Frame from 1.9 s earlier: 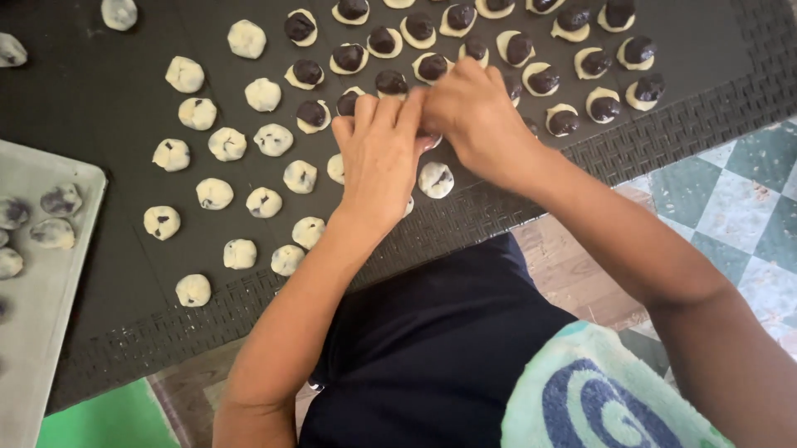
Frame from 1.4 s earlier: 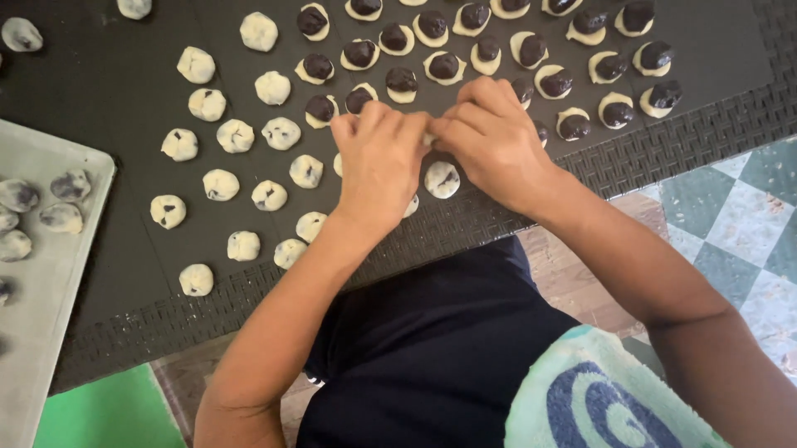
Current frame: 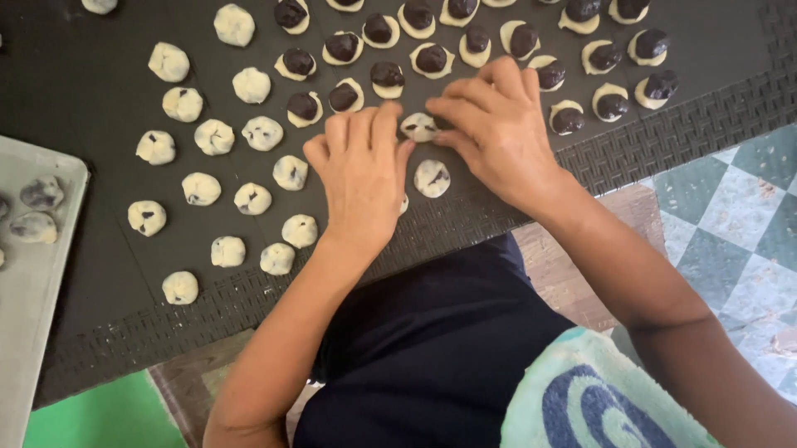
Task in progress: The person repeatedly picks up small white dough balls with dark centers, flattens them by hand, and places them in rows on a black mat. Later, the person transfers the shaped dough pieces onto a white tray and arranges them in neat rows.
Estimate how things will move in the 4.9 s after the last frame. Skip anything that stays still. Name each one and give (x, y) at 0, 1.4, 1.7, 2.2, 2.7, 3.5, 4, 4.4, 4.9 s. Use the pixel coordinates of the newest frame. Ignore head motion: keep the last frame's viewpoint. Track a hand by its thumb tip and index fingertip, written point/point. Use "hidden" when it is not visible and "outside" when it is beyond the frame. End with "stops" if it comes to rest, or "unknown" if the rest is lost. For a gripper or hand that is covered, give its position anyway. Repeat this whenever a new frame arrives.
left hand: (408, 140)/(401, 109) (328, 105)/(314, 91) (326, 110)/(319, 83) (329, 75)/(348, 72) (342, 92)/(346, 55) (326, 103)/(330, 90) (270, 115)/(256, 87) (290, 127)/(269, 111) (283, 131)/(264, 101)
right hand: (422, 130)/(428, 109) (339, 103)/(325, 94) (340, 95)/(337, 92) (316, 83)/(326, 73) (344, 86)/(353, 84) (328, 86)/(343, 93) (262, 31)/(248, 21) (280, 85)/(285, 90) (294, 122)/(291, 116)

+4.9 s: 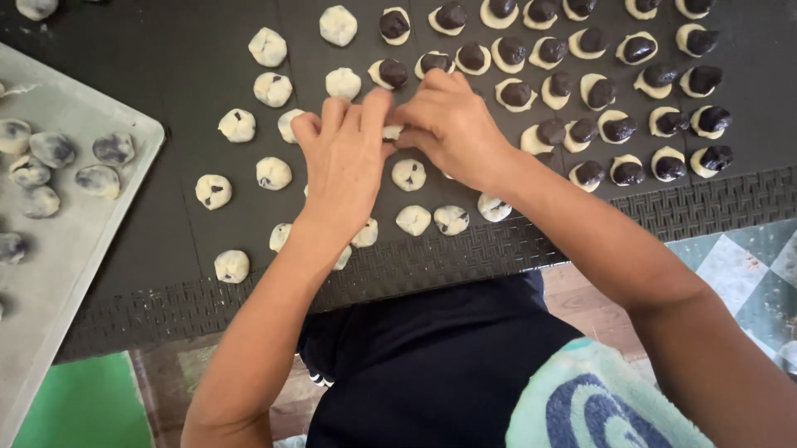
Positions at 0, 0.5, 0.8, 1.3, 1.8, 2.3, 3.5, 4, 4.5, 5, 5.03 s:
filled dough ball: (392, 131) (411, 116) (405, 122) (401, 129) (404, 121) (393, 127) stops
left hand: (378, 139)/(383, 112) (405, 107)/(416, 94) (400, 106)/(402, 111) (372, 128)/(394, 74) (383, 128)/(386, 113) (374, 133)/(382, 129) (385, 79)/(382, 69) (362, 75)/(370, 68) (393, 42)/(403, 72) (393, 55)/(396, 63) (394, 59)/(400, 67)
right hand: (396, 134)/(397, 129) (398, 110)/(405, 104) (409, 126)/(408, 101) (389, 115)/(403, 117) (395, 130)/(406, 121) (396, 131)/(413, 129) (396, 57)/(391, 51) (393, 83)/(388, 60) (392, 74)/(399, 34) (401, 72)/(406, 58) (400, 73)/(408, 65)

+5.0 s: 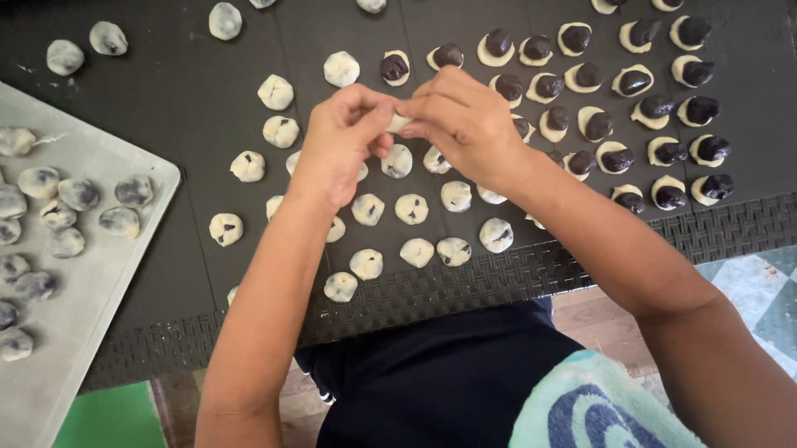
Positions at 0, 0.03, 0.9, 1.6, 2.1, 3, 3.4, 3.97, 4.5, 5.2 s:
left hand: (392, 106)/(395, 112) (393, 108)/(399, 115) (376, 145)/(384, 113) (351, 74)/(360, 40) (397, 74)/(388, 45) (388, 34)/(400, 29) (387, 60)/(397, 15) (379, 79)/(381, 73) (375, 72)/(387, 65) (377, 74)/(386, 72)
right hand: (399, 126)/(403, 114) (398, 126)/(405, 120) (393, 116)/(404, 122) (383, 18)/(377, 6) (403, 61)/(399, 56) (403, 48)/(391, 17) (400, 75)/(400, 53) (390, 68)/(392, 62) (396, 78)/(402, 62) (391, 66)/(407, 65)

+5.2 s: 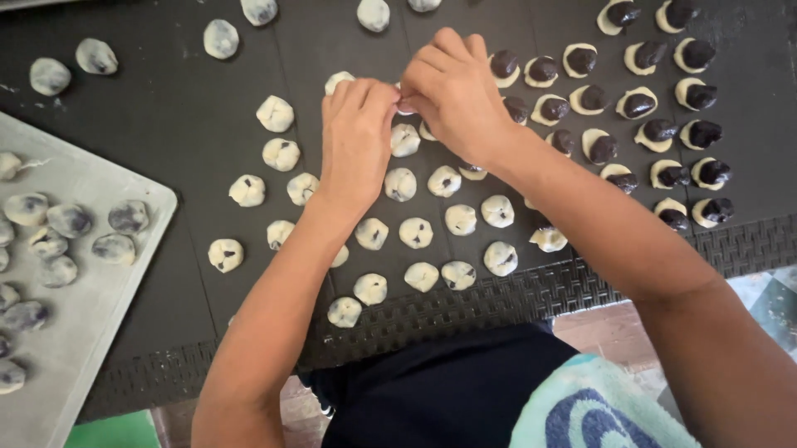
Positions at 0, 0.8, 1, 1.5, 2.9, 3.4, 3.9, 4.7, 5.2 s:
filled dough ball: (400, 184) (400, 184) (400, 184) (400, 184) (400, 184) (397, 196) (372, 42) hidden hidden
filled dough ball: (403, 102) (396, 101) (400, 111) (305, 22) hidden hidden hidden hidden hidden
filled dough ball: (339, 83) (347, 93) (345, 103) (275, 63) hidden hidden hidden hidden hidden
filled dough ball: (247, 190) (247, 190) (247, 190) (247, 190) (247, 190) (288, 161) (274, 121) hidden hidden
filled dough ball: (280, 233) (280, 233) (280, 233) (280, 233) (280, 233) (280, 233) (280, 233) (280, 233) (294, 242)
left hand: (385, 104)/(395, 103) (340, 101)/(336, 87) (339, 105)/(328, 86) (260, 96)/(259, 93) (320, 86)/(332, 68) (277, 173)/(264, 157) (246, 152)/(253, 151) unknown
right hand: (399, 95)/(415, 95) (389, 94)/(389, 73) (404, 112)/(403, 95) (330, 92)/(339, 81) (422, 3)/(427, 9) (385, 208)/(392, 189) (391, 81)/(394, 73) unknown

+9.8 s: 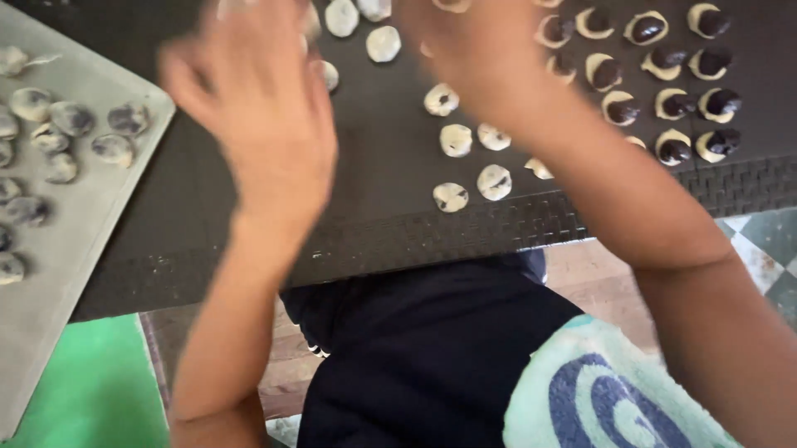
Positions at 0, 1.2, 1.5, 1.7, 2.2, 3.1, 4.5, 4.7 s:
white plastic tray: (62, 168) (62, 168) (62, 168) (62, 168) (41, 206) (54, 260) (40, 263) (40, 263)
left hand: (316, 77)/(292, 22) (379, 213)/(389, 209) (251, 286)/(252, 275) (57, 374)/(61, 364) (6, 417)/(16, 411) (207, 345)/(225, 314) (192, 253)/(141, 217) (196, 225)/(160, 197)
right hand: (408, 31)/(406, 43) (451, 120)/(458, 121) (321, 166)/(313, 160) (224, 165)/(205, 152) (180, 89)/(175, 87) (247, 200)/(214, 162) (242, 164)/(214, 152) (228, 163)/(194, 145)

